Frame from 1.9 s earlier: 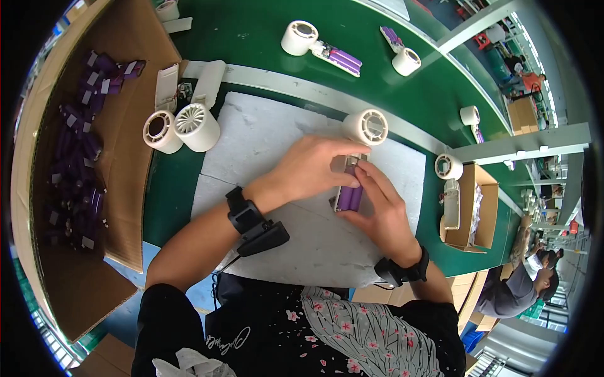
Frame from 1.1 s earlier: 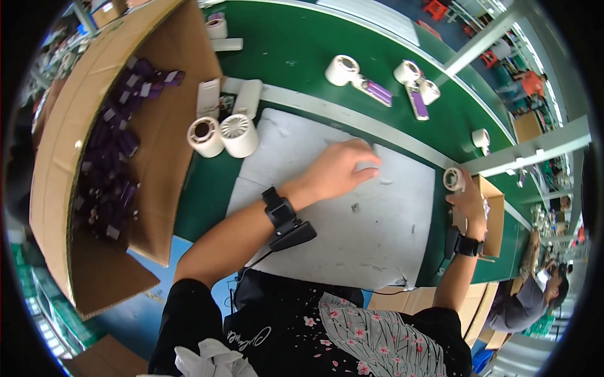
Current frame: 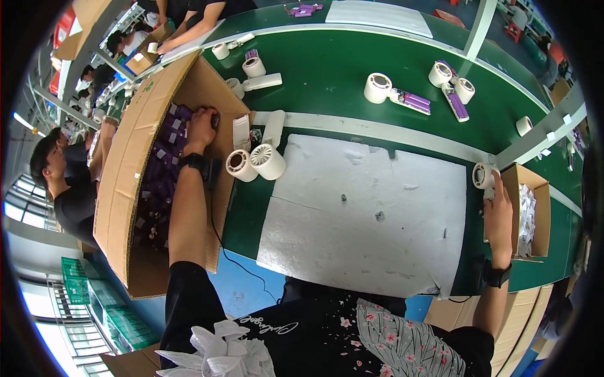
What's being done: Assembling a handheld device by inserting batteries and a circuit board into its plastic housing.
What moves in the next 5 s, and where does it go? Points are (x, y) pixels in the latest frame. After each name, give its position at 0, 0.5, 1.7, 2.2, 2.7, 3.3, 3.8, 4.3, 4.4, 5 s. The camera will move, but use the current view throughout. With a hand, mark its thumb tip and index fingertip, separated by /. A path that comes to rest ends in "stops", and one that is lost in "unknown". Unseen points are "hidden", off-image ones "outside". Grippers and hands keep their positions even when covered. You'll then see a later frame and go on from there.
white handheld fan housing: (250, 85) (250, 85) (276, 87) (377, 119) (387, 191) (399, 184) (404, 187) stops
purple battery pack: hidden (178, 122) (350, 135) (338, 125) (372, 142) (428, 190) (416, 211) (414, 213) (412, 213) (433, 197)
small green circuit board: hidden hidden hidden hidden (370, 197) (383, 190) (386, 194) (390, 197) (389, 199) (387, 189)
left hand: (209, 127)/(215, 114) (183, 116)/(168, 109) (362, 154)/(359, 140) (348, 133)/(337, 115) (379, 157)/(367, 114) (393, 216)/(408, 169) (382, 199)/(391, 190) (381, 199)/(394, 191) (381, 194)/(393, 190) (388, 201)/(395, 191)
right hand: (490, 203)/(495, 169) (501, 215)/(507, 180) (304, 96)/(300, 78) (406, 139)/(397, 138) (399, 207)/(398, 197) (403, 194)/(414, 194) (399, 201)/(408, 198) (400, 208)/(405, 199) (398, 209)/(403, 199) (427, 185)/(425, 183)

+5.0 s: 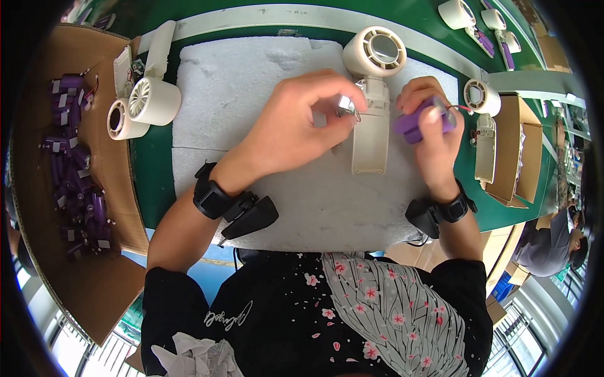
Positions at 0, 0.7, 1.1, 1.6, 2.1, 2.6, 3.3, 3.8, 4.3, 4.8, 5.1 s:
purple battery pack: (423, 123) (402, 148) (411, 137) (404, 132) (405, 128) (405, 126) (405, 128) (402, 127) (399, 123) (400, 121) (404, 121)
small green circuit board: (346, 106) (349, 104) (352, 102) (348, 109) (353, 100) (357, 101) (361, 104) (368, 101) stops
left hand: (348, 122)/(358, 109) (354, 124)/(367, 107) (358, 129)/(364, 115) (353, 127)/(368, 103) (345, 122)/(361, 94) (344, 120)/(356, 102) (344, 113)/(375, 91) (341, 113)/(367, 85) (342, 112)/(363, 97) stops
right hand: (416, 105)/(406, 97) (376, 139)/(376, 141) (377, 124)/(379, 122) (370, 121)/(370, 115) (368, 122)/(368, 117) (371, 121)/(370, 117) (371, 117)/(376, 105) (366, 114)/(381, 96) (364, 114)/(373, 84) (367, 112)/(376, 82) (373, 113)/(376, 88)

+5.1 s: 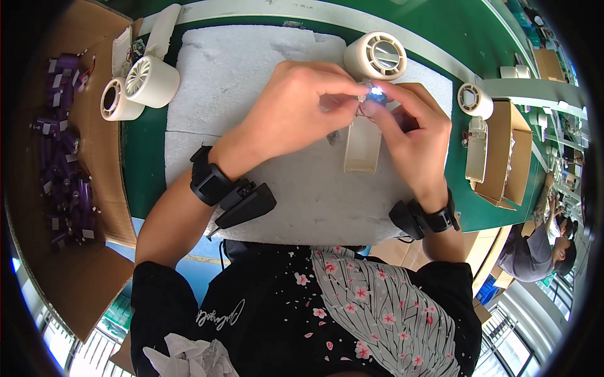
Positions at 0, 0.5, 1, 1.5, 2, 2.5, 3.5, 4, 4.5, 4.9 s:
purple battery pack: (402, 118) (405, 126) (403, 124) (399, 125) (409, 134) (391, 132) (391, 130) (395, 131) stops
small green circuit board: (373, 94) (368, 108) (369, 103) (368, 110) (362, 97) stops
left hand: (345, 105)/(365, 90) (350, 116)/(372, 92) (347, 107)/(367, 88) (344, 110)/(371, 101) (342, 98)/(370, 89) (341, 107)/(366, 94) (343, 104)/(366, 92) (345, 107)/(366, 94) stops
right hand: (372, 108)/(377, 84) (378, 117)/(378, 100) (376, 113)/(380, 99) (373, 116)/(383, 105) (396, 156)/(391, 116) (405, 138)/(407, 133) (406, 143)/(407, 136) (410, 141)/(409, 130) (536, 143)/(539, 142) outside

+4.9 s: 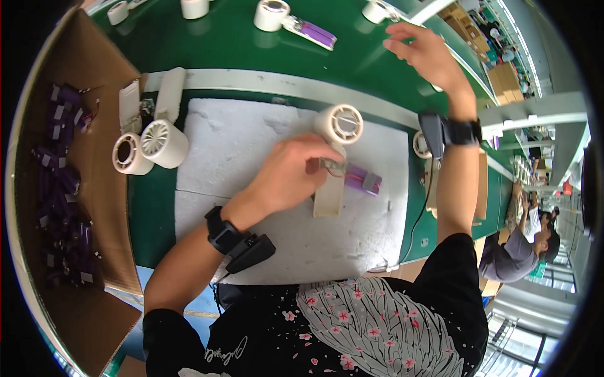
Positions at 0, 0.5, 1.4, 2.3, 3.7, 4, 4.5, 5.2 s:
white handheld fan housing: (334, 156) (336, 160) (335, 175) (332, 150) stops
white handheld fan housing: (381, 12) (385, 19) (197, 123) stops
purple battery pack: (362, 180) (362, 180) hidden (356, 202) (333, 196) (332, 193) (329, 190) (328, 185)
small green circuit board: (332, 164) (340, 171) hidden (322, 157) (325, 164) (325, 163) stops
left hand: (321, 171)/(339, 160) (330, 173)/(348, 164) (337, 174)/(353, 165) (313, 166)/(329, 152) (315, 168)/(331, 152) (309, 168)/(334, 153) (301, 166)/(333, 153) (320, 178)/(336, 155)
right hand: (387, 45)/(390, 32) (378, 22)/(381, 6) (238, 151)/(200, 131) (359, 206)/(338, 165) (331, 225)/(329, 171) (328, 220)/(330, 173) (328, 223)/(328, 187) (327, 214)/(334, 188)

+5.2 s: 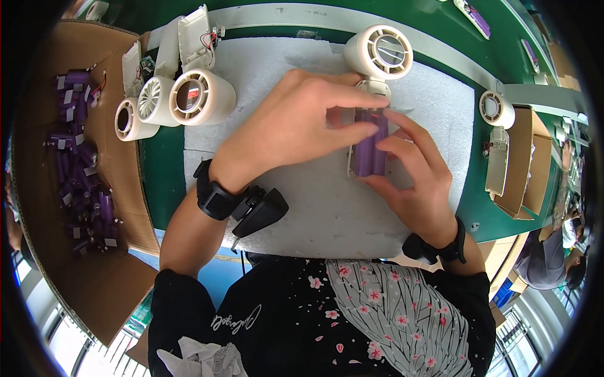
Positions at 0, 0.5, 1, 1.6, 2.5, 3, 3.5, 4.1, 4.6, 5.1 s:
white handheld fan housing: (497, 134) (497, 134) (497, 134) (497, 134) (497, 134) (497, 134) (488, 120) (503, 114) (425, 124) (414, 127)
white handheld fan housing: (374, 96) (377, 93) (376, 96) (422, 5) (530, 62) stops
purple battery pack: (370, 143) (371, 139) (369, 142) (419, 27) (527, 75) stops
purple battery pack: hidden hidden hidden hidden hidden hidden hidden hidden (84, 99) (81, 112)
left hand: (363, 130)/(384, 102) (365, 144)/(384, 102) (363, 143)/(387, 100) (379, 112)/(388, 68) (101, 85)/(95, 74) (107, 85)/(103, 79) (108, 91)/(104, 89) (109, 93)/(106, 92) (86, 91)/(88, 90) (75, 104)/(74, 100)
right hand: (371, 176)/(380, 146) (368, 169)/(377, 118) (369, 173)/(373, 123) (421, 68)/(435, 36) (389, 103)/(389, 101) (391, 106)/(391, 102) (487, 111)/(509, 88) (493, 104)/(513, 78) (414, 106)/(426, 68) (404, 115)/(425, 69)

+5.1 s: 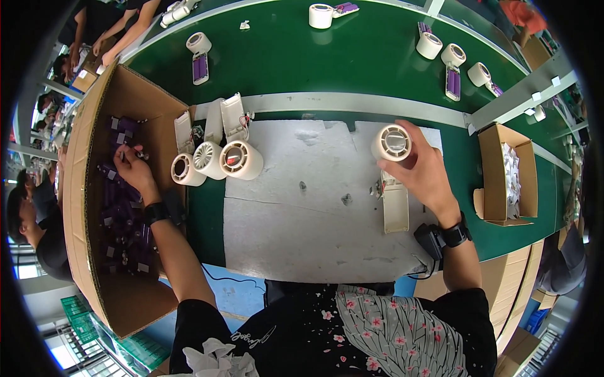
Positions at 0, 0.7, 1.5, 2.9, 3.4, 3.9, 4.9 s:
white handheld fan housing: (394, 173) (368, 163) (367, 171) (371, 162) stops
purple battery pack: (130, 156) (137, 178) (402, 166) (390, 199) (389, 196) (389, 193) (408, 173)
small green circuit board: (376, 189) (353, 180) hidden (355, 175) (356, 175) (355, 182) (352, 172)
left hand: (126, 147)/(125, 143) (119, 159)/(126, 164) (389, 159)/(385, 161) (362, 189)/(359, 178) (362, 188)/(363, 175) (358, 186)/(362, 178) (357, 184)/(356, 177)
right hand: (383, 166)/(396, 127) (373, 168)/(382, 124) (375, 176)/(386, 160) (372, 188)/(381, 185) (371, 191)/(380, 186) (370, 190)/(380, 185) (389, 175)/(388, 165)

